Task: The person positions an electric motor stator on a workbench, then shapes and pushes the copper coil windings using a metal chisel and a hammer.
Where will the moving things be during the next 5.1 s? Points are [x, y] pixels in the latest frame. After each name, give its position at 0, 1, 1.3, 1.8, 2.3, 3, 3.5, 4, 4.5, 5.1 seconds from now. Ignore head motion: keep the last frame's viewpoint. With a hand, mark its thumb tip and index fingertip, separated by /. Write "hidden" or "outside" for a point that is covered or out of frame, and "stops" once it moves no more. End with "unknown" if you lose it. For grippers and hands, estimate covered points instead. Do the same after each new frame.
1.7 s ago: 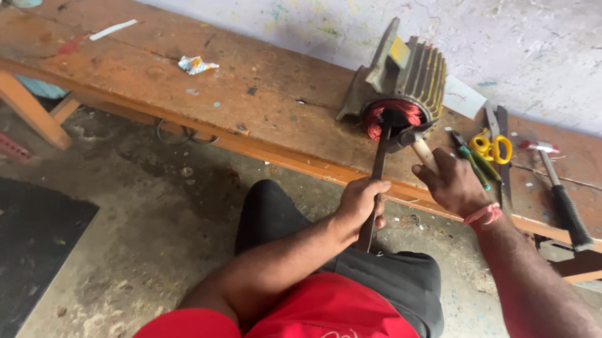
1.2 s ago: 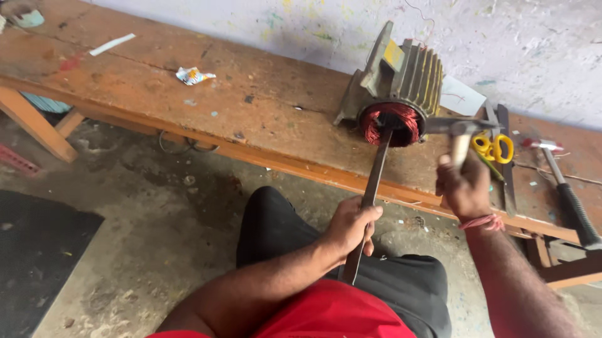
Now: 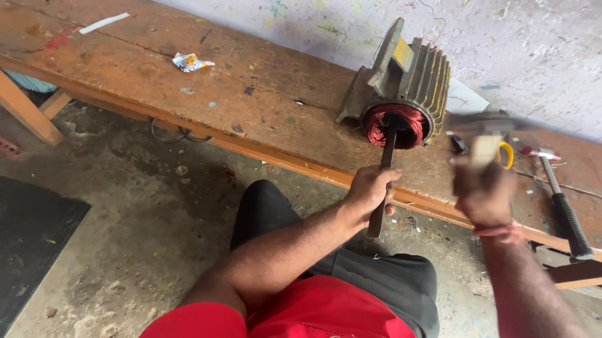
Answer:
long flat metal chisel: [384, 178] [375, 191] [374, 194] [377, 190] [383, 202] [383, 184] [385, 198] [391, 187] [389, 178] [387, 184]
wooden-handled hammer: [483, 150] [458, 145] [437, 160] [440, 154] [499, 164] [496, 168] [435, 168] [449, 195] [503, 166] [434, 166]
left hand: [399, 170]/[394, 179] [386, 189]/[383, 198] [384, 193]/[382, 200] [387, 187]/[383, 194] [395, 212]/[388, 218] [388, 177]/[386, 187] [387, 191]/[383, 200] [392, 184]/[386, 195] [391, 174]/[387, 185] [382, 182]/[376, 194]
right hand: [479, 152]/[480, 154] [439, 155]/[454, 156] [432, 167]/[443, 158] [433, 165]/[444, 157] [475, 164]/[476, 167] [472, 172]/[475, 172] [437, 173]/[444, 162] [427, 200]/[432, 202] [468, 176]/[476, 173] [417, 183]/[423, 183]

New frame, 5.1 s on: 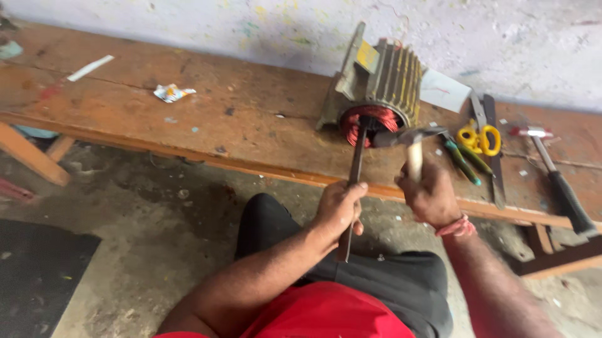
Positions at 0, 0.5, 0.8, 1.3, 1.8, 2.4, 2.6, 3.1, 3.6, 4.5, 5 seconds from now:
electric motor stator with copper windings: [375, 89] [375, 89] [375, 89] [375, 89] [389, 92] [395, 92] [392, 97] [358, 90] [359, 92] [362, 96] [379, 99]
long flat metal chisel: [354, 188] [329, 207] [237, 125] [259, 95] stops
wooden-handled hammer: [415, 161] [463, 154] [457, 153] [464, 159] [470, 161] [470, 158] [453, 155] [446, 150] stops
left hand: [362, 183]/[359, 196] [326, 237]/[313, 237] [242, 140]/[225, 127] [281, 109]/[269, 84] [376, 49]/[377, 26] [392, 98]/[370, 44] [368, 94]/[361, 47] [320, 72]/[334, 31] [322, 74]/[335, 36] [333, 74]/[340, 39] [356, 87]/[369, 34]
right hand: [400, 180]/[406, 179] [446, 161]/[447, 160] [442, 158]/[445, 157] [448, 161]/[452, 160] [453, 162]/[458, 160] [455, 158]/[457, 156] [449, 155]/[448, 152] [438, 158]/[451, 149] [405, 108]/[396, 110] [444, 160]/[455, 134] [445, 160]/[447, 139]

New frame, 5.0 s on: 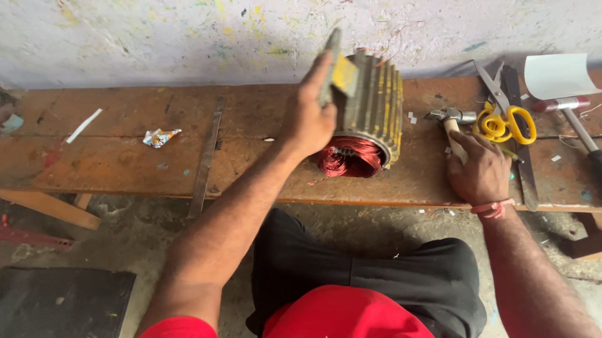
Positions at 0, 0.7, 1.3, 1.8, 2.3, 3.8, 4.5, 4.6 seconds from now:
electric motor stator with copper windings: [357, 111] [391, 113] [378, 109] [376, 79] [378, 86] [361, 84] [366, 82] [370, 83]
left hand: [330, 104]/[328, 45] [415, 104]/[435, 49] [338, 97]/[338, 82] [335, 72]/[334, 57] [338, 69]/[323, 43] [307, 84]/[306, 70] [318, 81]/[307, 60] [324, 80]/[311, 60]
right hand: [452, 157]/[451, 133] [456, 165]/[462, 138] [439, 128]/[439, 102] [429, 93]/[430, 70] [415, 144]/[431, 114] [407, 126]/[415, 98] [408, 134]/[421, 105] [411, 132]/[425, 103]

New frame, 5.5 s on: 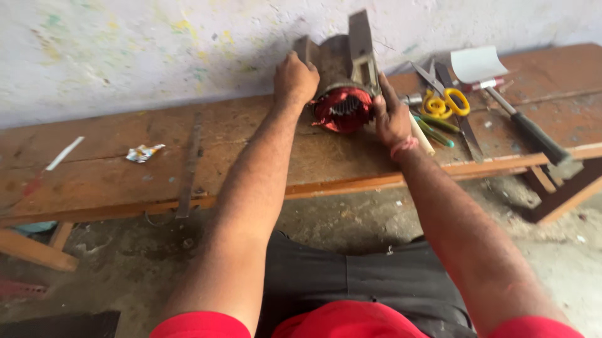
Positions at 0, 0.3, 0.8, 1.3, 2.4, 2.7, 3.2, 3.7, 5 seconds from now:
long flat metal chisel: [191, 164] [191, 164] [199, 155] [284, 194] [333, 155] [334, 155] [340, 160] [337, 166] [336, 158]
wooden-handled hammer: hidden hidden [416, 119] [414, 119] [437, 120] [410, 152] [411, 133] [398, 132] [405, 125]
left hand: [307, 63]/[294, 58] [293, 64]/[277, 54] [204, 148]/[199, 146] [290, 208]/[294, 194] [344, 143]/[343, 141] [340, 142]/[341, 148] [342, 146]/[346, 154] [341, 154]/[344, 162] [344, 143]/[342, 154]
right hand: [375, 97]/[380, 76] [377, 105]/[386, 82] [416, 132]/[420, 124] [415, 133]/[419, 125] [423, 129]/[423, 135] [404, 161]/[401, 161] [405, 141]/[399, 147] [397, 137]/[396, 143] [397, 132]/[399, 141]

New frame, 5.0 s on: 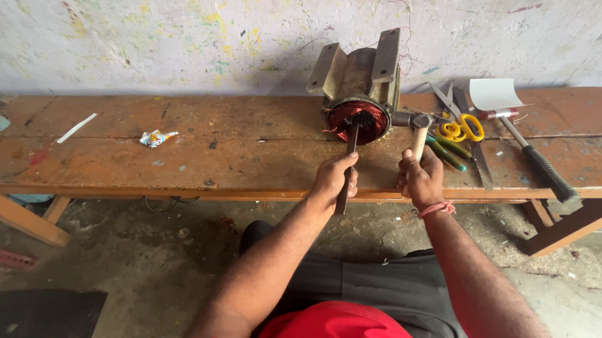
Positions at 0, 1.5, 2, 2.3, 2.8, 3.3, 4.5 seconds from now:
long flat metal chisel: [348, 167] [356, 177] [354, 171] [352, 173] stops
wooden-handled hammer: [418, 145] [432, 136] [426, 124] [392, 143] [406, 128] [432, 120] [386, 99]
left hand: [355, 153]/[351, 163] [361, 170]/[359, 179] [358, 157]/[361, 166] [357, 163]/[360, 171] [349, 174]/[354, 183] [354, 161]/[357, 172] [348, 164]/[356, 176]
right hand: [407, 150]/[407, 159] [415, 142]/[419, 148] [415, 135]/[418, 142] [387, 158]/[403, 158] [395, 143]/[405, 144] [418, 134]/[423, 138] [379, 121]/[390, 110]

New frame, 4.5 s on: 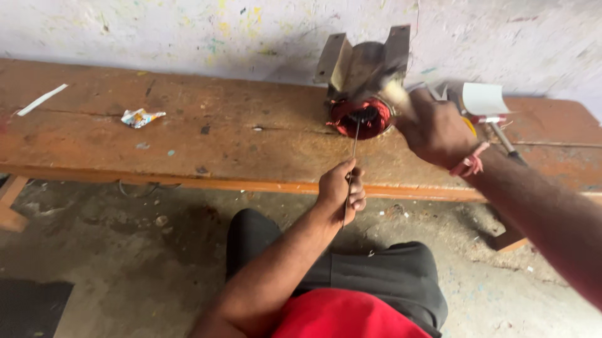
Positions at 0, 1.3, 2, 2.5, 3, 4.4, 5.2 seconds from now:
long flat metal chisel: [352, 174] [352, 185] [260, 195] [226, 142] hidden hidden [258, 176]
wooden-handled hammer: [399, 98] [389, 129] [478, 136] [437, 137] [441, 134] [430, 136] [422, 138]
left hand: [351, 160]/[358, 173] [350, 173]/[359, 190] [265, 202]/[256, 205] [235, 145]/[219, 136] [423, 103]/[443, 66] [277, 84]/[256, 66] [265, 191]/[262, 190]
right hand: [390, 120]/[401, 109] [392, 142]/[405, 133] [454, 143]/[457, 150] [422, 142]/[424, 146] [425, 142]/[427, 145] [416, 144]/[418, 150] [409, 145]/[412, 150]

